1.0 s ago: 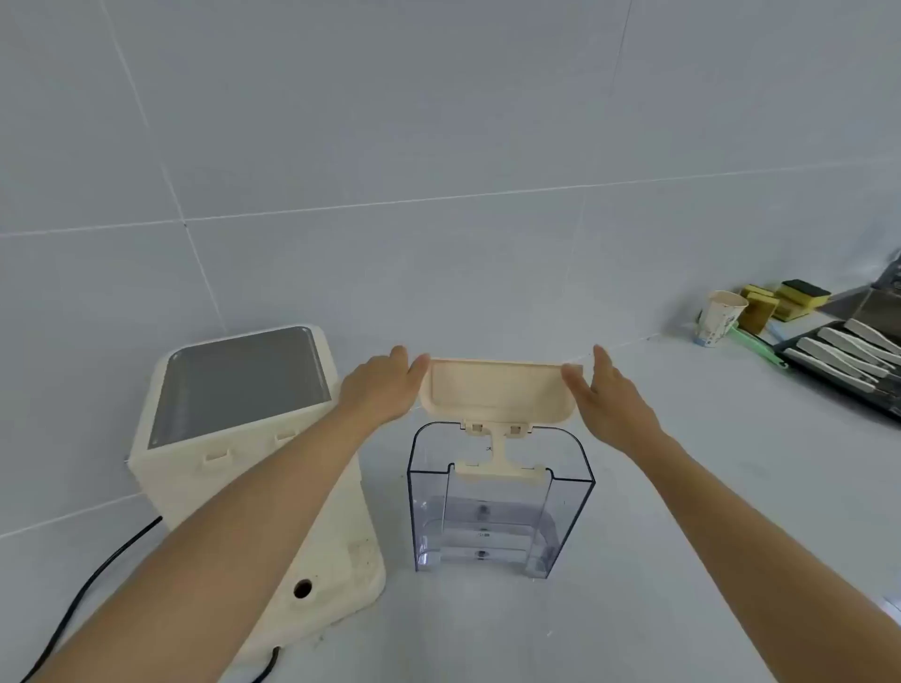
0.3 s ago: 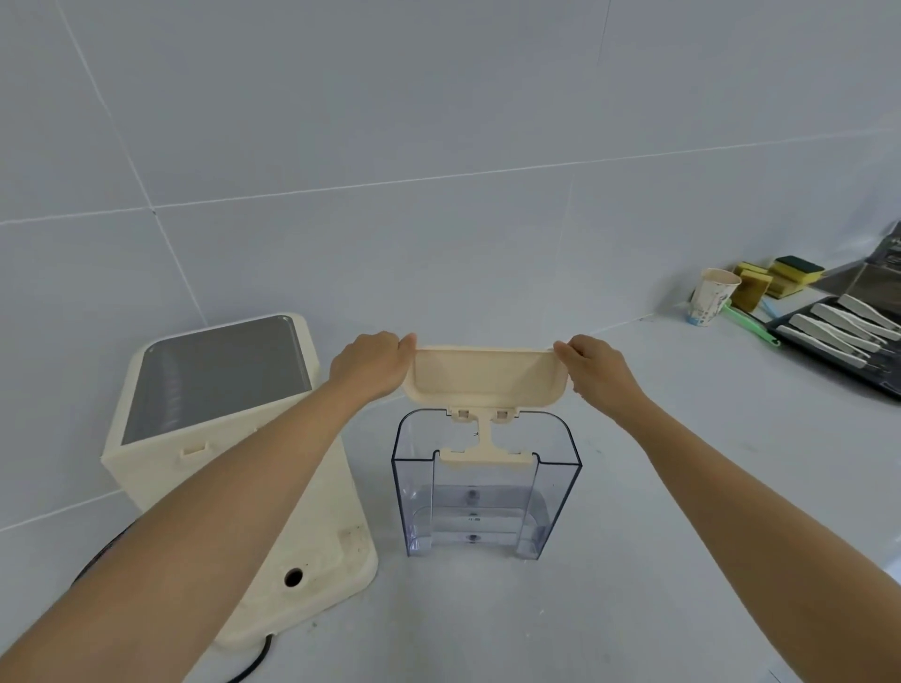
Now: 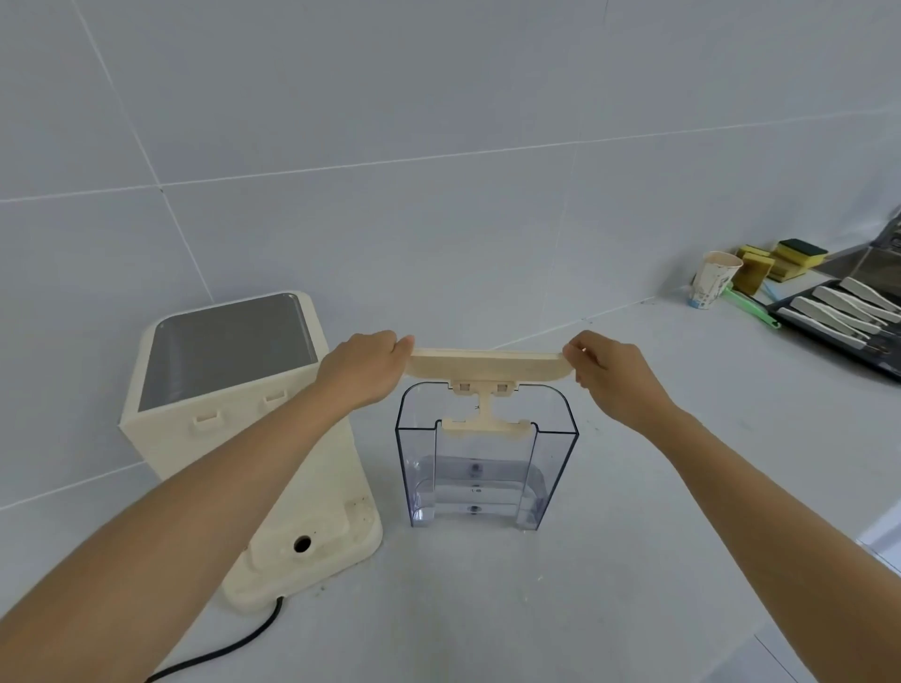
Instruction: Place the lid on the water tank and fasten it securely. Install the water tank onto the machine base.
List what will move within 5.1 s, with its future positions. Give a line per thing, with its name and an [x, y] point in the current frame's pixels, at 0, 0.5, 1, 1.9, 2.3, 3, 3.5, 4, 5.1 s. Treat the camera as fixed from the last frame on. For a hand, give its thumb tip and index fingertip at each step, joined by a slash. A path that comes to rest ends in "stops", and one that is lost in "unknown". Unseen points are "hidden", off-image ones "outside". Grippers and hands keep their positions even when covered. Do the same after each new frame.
clear plastic water tank: [481, 462] [481, 462] [481, 462] [486, 466] [494, 487] [477, 462] [487, 482] [478, 469] [479, 467]
cream water tank lid: [487, 365] [486, 404] [487, 406] [488, 401] [497, 413] [499, 414] [496, 416] [473, 403] [481, 398]
left hand: [403, 330]/[387, 366] [405, 395]/[385, 411] [400, 401]/[387, 420] [439, 375]/[415, 367] [457, 366]/[435, 340] [558, 502]/[561, 456] [535, 496]/[536, 468] [442, 460]/[427, 425] [451, 473]/[410, 415]
right hand: [569, 343]/[565, 363] [574, 409]/[564, 396] [565, 391]/[565, 372] [521, 415]/[564, 436] [517, 435]/[554, 471] [435, 376]/[427, 356] [460, 359]/[474, 362] [506, 379]/[517, 373] [508, 478]/[520, 411]

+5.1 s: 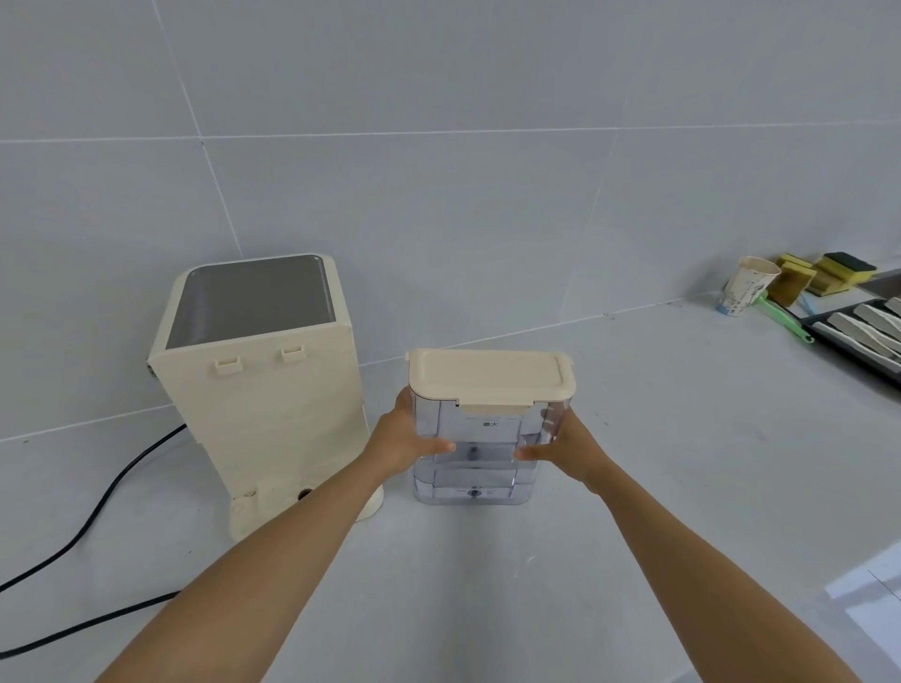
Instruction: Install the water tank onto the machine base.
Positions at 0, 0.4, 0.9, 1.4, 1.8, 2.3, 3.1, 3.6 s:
clear plastic water tank: [483, 445] [439, 424] [410, 423] [288, 413] [272, 413] [275, 417] [282, 437] [283, 441]
cream water tank lid: [491, 376] [442, 354] [409, 333] [276, 316] [259, 318] [265, 329] [274, 359] [275, 362]
left hand: [455, 444]/[421, 386] [407, 425]/[371, 378] [369, 426]/[338, 383] [242, 423]/[209, 367] [221, 423]/[192, 358] [225, 430]/[198, 369] [236, 450]/[202, 401] [238, 455]/[204, 400]
right hand: [510, 456]/[530, 394] [470, 432]/[490, 393] [450, 428]/[464, 377] [333, 413]/[342, 374] [310, 416]/[319, 359] [310, 426]/[325, 370] [316, 445]/[336, 388] [317, 445]/[341, 385]

